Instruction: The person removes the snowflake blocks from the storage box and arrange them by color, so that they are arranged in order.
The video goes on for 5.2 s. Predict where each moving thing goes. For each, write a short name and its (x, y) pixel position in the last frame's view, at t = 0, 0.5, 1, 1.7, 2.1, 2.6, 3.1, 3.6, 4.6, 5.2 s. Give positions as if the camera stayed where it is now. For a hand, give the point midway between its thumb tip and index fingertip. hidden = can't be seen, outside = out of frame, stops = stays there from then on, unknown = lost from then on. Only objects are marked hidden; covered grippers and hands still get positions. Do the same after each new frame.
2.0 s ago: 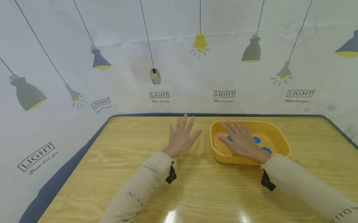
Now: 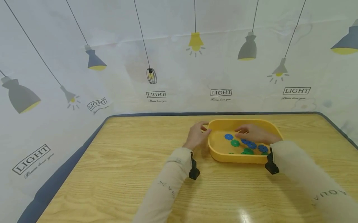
right hand: (233, 132) (231, 134) (230, 136) (231, 140) (231, 141) (232, 141) (231, 142) (229, 143) (230, 142) (229, 137)

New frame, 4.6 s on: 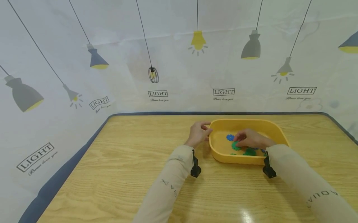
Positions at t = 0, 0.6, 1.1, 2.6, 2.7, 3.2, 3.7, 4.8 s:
green snowflake block: (236, 146) (234, 144) (232, 144) (223, 163) (221, 165) (219, 172) (218, 175) (213, 174)
right hand: (232, 142) (231, 137) (228, 140) (219, 158) (218, 160) (216, 166) (216, 168) (211, 168)

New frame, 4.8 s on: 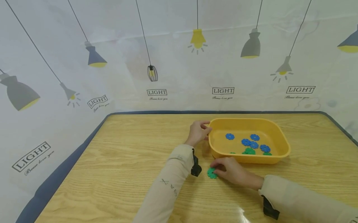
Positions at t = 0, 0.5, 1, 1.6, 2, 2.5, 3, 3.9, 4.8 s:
right hand: (211, 167) (211, 166) (214, 165) (225, 145) (234, 137) (241, 136) (243, 141) (243, 145) (241, 146)

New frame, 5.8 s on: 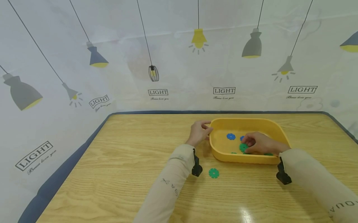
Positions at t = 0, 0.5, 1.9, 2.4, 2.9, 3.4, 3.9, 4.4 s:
green snowflake block: (244, 147) (244, 147) (239, 144) (236, 148) (233, 156) (232, 166) (230, 177) (228, 175)
right hand: (240, 146) (241, 144) (237, 140) (234, 145) (231, 152) (230, 161) (228, 170) (225, 169)

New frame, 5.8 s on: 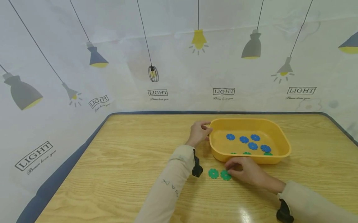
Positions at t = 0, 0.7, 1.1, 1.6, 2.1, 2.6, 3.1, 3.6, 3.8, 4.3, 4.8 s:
right hand: (225, 167) (234, 154) (240, 136) (249, 133) (245, 136) (243, 137) (243, 140) (243, 141) (242, 142) (240, 147) (241, 148)

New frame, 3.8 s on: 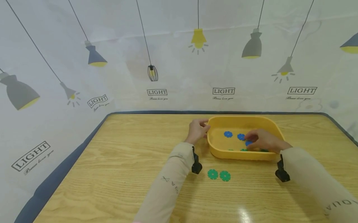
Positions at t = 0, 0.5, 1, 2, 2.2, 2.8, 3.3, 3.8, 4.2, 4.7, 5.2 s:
green snowflake block: (244, 150) (244, 150) (244, 150) (238, 147) (239, 146) (240, 144) (243, 142) (246, 156) (244, 171) (240, 177) (239, 177)
right hand: (242, 142) (240, 147) (241, 149) (235, 146) (236, 145) (237, 140) (241, 138) (243, 151) (241, 164) (236, 170) (234, 170)

